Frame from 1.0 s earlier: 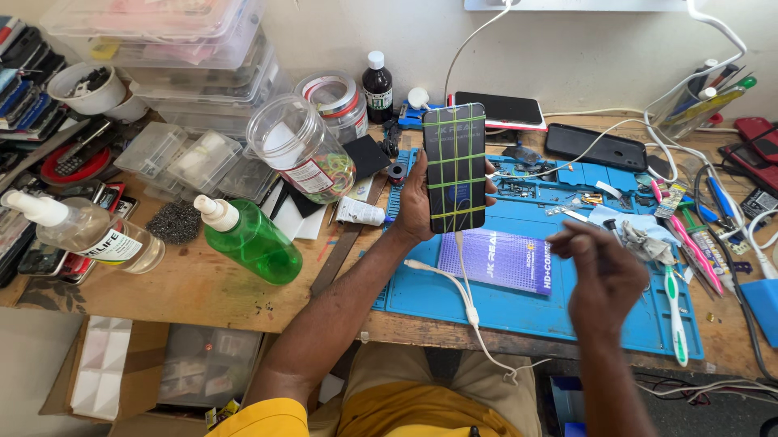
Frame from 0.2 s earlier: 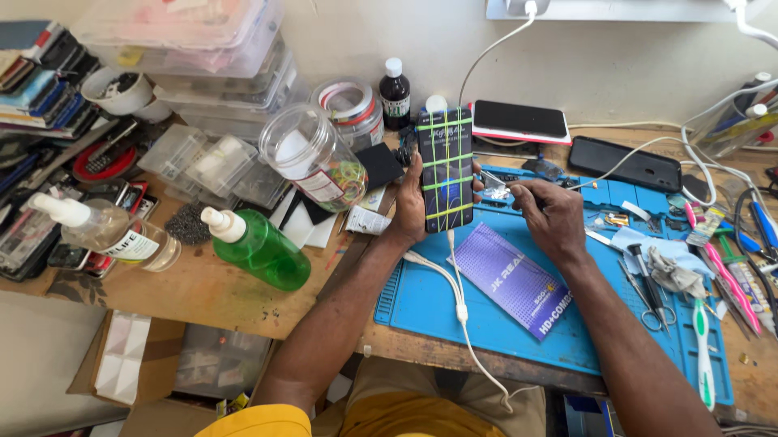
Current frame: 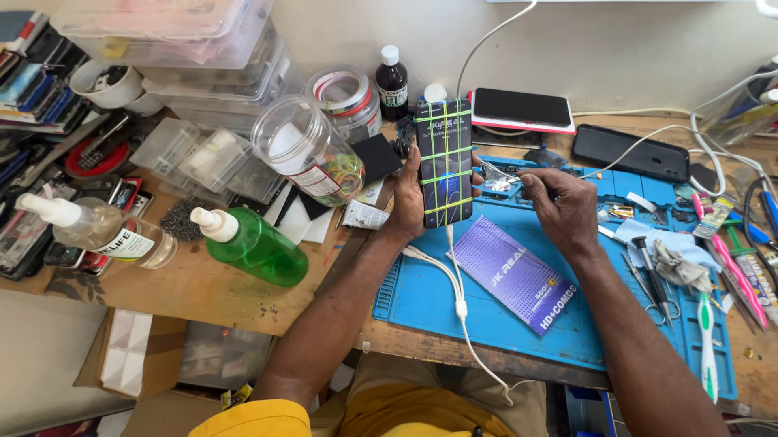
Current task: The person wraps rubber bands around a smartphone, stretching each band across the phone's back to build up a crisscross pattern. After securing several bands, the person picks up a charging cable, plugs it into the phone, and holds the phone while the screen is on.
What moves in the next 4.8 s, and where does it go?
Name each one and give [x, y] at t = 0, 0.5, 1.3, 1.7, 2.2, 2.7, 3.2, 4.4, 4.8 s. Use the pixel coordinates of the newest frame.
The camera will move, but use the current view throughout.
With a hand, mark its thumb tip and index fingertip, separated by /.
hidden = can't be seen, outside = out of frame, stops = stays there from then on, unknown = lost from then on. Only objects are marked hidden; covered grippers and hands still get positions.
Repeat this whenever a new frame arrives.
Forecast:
smartphone wrapped in green rubber bands: [445, 163] [447, 169] [451, 174] [457, 173] [482, 194] [451, 178] [513, 185] [530, 190] [529, 194]
white multi-head charging cable: [461, 308] [459, 311] [459, 320] [462, 323] [466, 351] [456, 343] [513, 359] [538, 361] [536, 357]
left hand: [409, 144]/[468, 146] [412, 150]/[468, 150] [415, 153]/[476, 158] [421, 153]/[483, 160] [440, 162]/[506, 177] [436, 154]/[491, 155] [490, 165]/[532, 166] [487, 163]/[568, 175] [486, 163]/[560, 164]
right hand: [524, 177]/[522, 173] [525, 181]/[523, 175] [525, 184]/[522, 178] [759, 189]/[658, 197] [592, 182]/[592, 159] outside [675, 377]/[621, 361] [545, 281]/[530, 280] [532, 271]/[516, 269]

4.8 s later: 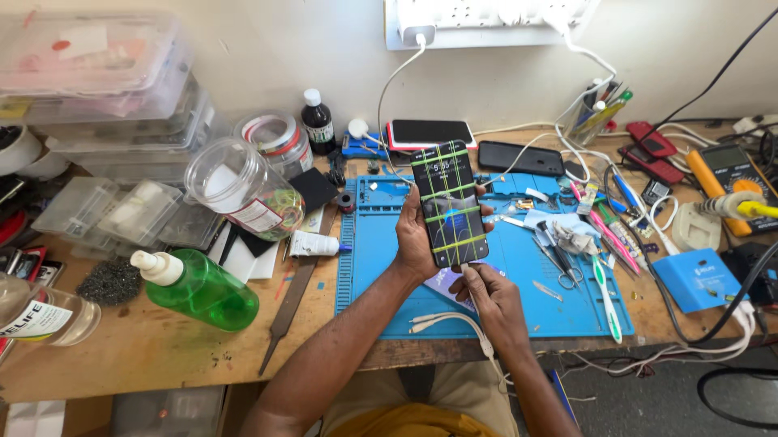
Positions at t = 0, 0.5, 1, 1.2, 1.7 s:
smartphone wrapped in green rubber bands: [450, 204] [449, 205] [428, 200] [429, 200] [413, 232]
white multi-head charging cable: [486, 346] [486, 347] [434, 314] [436, 316] [547, 403]
left hand: [410, 184]/[469, 176] [408, 186]/[465, 179] [397, 183]/[441, 173] [388, 179]/[435, 172] [376, 207]/[435, 204]
right hand: [467, 271]/[454, 273] [465, 268]/[452, 272] [452, 272]/[445, 276] [455, 270]/[442, 281] [563, 375]/[560, 363]

